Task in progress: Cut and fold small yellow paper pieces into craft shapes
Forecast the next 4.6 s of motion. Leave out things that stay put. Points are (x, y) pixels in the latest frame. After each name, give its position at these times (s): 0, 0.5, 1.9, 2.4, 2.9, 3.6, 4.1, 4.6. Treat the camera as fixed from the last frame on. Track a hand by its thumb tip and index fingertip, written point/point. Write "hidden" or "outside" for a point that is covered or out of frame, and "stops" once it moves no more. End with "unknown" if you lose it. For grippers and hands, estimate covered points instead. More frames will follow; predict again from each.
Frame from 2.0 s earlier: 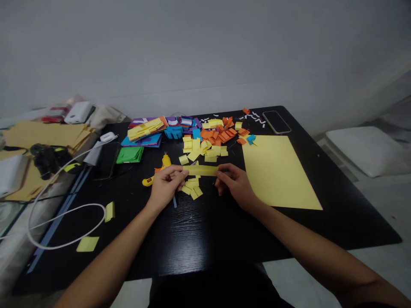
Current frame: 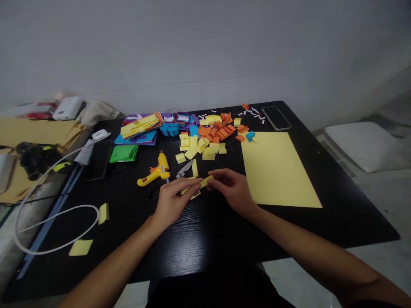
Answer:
yellow paper strip: (199, 185) (203, 189) (208, 210) (210, 209) (210, 210) (209, 208) (209, 203) (194, 182)
left hand: (199, 186)/(203, 180) (202, 191)/(207, 182) (199, 192)/(203, 188) (200, 194)/(204, 190) (199, 194)/(204, 191) (200, 192)/(198, 196) (197, 190)/(198, 194) (183, 177)/(184, 181)
right hand: (207, 182)/(209, 175) (206, 183)/(209, 180) (203, 193)/(205, 186) (202, 193)/(204, 187) (201, 194)/(204, 187) (201, 193)/(202, 186) (200, 192)/(200, 191) (201, 187)/(202, 189)

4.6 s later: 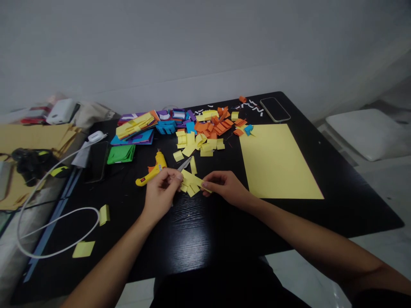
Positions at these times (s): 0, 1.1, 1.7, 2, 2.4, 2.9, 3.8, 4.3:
yellow paper strip: (192, 180) (193, 198) (192, 203) (190, 203) (188, 206) (187, 205) (193, 196) (199, 194)
left hand: (181, 175)/(182, 179) (201, 187)/(199, 194) (199, 187)/(199, 193) (200, 189)/(200, 194) (201, 191)/(199, 195) (201, 190)/(199, 195) (200, 185)/(199, 189) (200, 189)/(201, 190)
right hand: (200, 185)/(201, 186) (201, 188)/(204, 182) (200, 193)/(200, 186) (200, 195)/(202, 190) (200, 197)/(203, 194) (200, 196)/(201, 191) (202, 186)/(205, 187) (201, 185)/(203, 187)

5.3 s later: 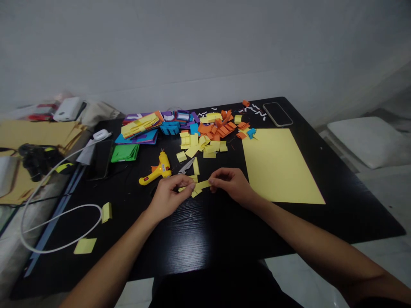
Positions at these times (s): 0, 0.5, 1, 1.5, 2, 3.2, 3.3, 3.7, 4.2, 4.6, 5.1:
yellow paper strip: (198, 186) (204, 173) (199, 184) (200, 183) (204, 183) (205, 183) (204, 185) (202, 186) (203, 188) (204, 193) (204, 194)
left hand: (195, 185)/(194, 190) (179, 171)/(179, 175) (198, 189)/(201, 181) (198, 187)/(196, 186) (202, 189)/(201, 182) (204, 189)/(202, 190) (202, 188)/(201, 189) (201, 188)/(198, 188) (200, 187)/(199, 186) (200, 188)/(201, 187) (197, 187)/(202, 189)
right hand: (207, 180)/(209, 182) (214, 169)/(216, 171) (209, 177)/(209, 175) (203, 186)/(207, 182) (205, 181)/(209, 181) (204, 188)/(205, 184) (203, 190)/(205, 185) (203, 191)/(205, 185) (203, 190)/(205, 186) (205, 187)/(204, 185) (206, 188)/(203, 186)

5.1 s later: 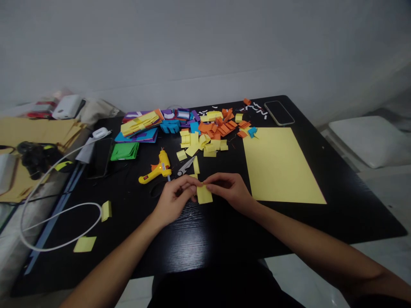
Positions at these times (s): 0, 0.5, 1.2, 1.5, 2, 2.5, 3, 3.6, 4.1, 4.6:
yellow paper strip: (204, 193) (202, 189) (206, 188) (205, 186) (204, 184) (201, 180) (202, 182) (199, 186) (201, 184) (203, 183)
left hand: (198, 186)/(202, 187) (200, 184)/(199, 179) (201, 187)/(202, 190) (200, 185)/(200, 191) (200, 184)/(200, 189) (197, 180)/(196, 185) (196, 179)/(198, 185) stops
right hand: (206, 187)/(204, 185) (200, 194)/(206, 187) (205, 181)/(206, 183) (206, 179)/(205, 182) (205, 180)/(205, 181) (209, 180)/(207, 170) (206, 185)/(206, 176) (203, 197)/(202, 182) (204, 190)/(205, 183) (204, 189)/(204, 180)

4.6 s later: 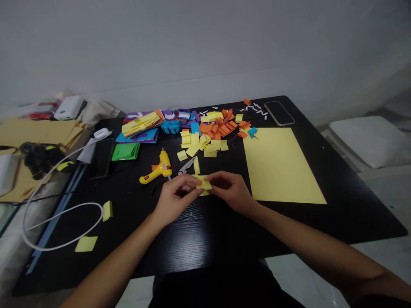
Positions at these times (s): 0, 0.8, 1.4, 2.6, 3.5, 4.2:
left hand: (202, 190)/(201, 185) (199, 184)/(197, 178) (203, 189)/(198, 178) (200, 187)/(203, 184) (197, 181)/(197, 186) (196, 182)/(195, 194)
right hand: (205, 190)/(204, 180) (204, 183)/(206, 186) (205, 184)/(204, 184) (206, 186)/(204, 183) (203, 187)/(203, 187) (202, 188)/(204, 194)

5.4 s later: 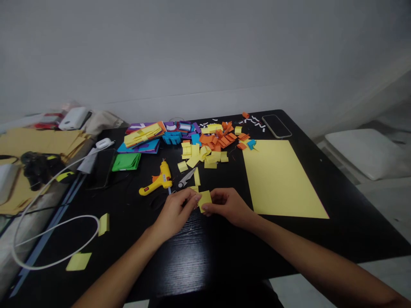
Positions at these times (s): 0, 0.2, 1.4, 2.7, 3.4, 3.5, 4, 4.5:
yellow paper strip: (205, 200) (205, 199) (203, 199) (204, 198) (203, 194) (203, 193) (203, 192) (202, 198)
left hand: (200, 196)/(197, 208) (202, 199)/(197, 210) (195, 193)/(193, 202) (196, 193)/(193, 202) (201, 202)/(200, 189) stops
right hand: (202, 209)/(205, 206) (202, 206)/(205, 201) (207, 194)/(207, 197) (206, 192)/(207, 196) (208, 191)/(208, 188) (209, 191)/(208, 183) (210, 194)/(207, 183) (205, 204)/(201, 186)

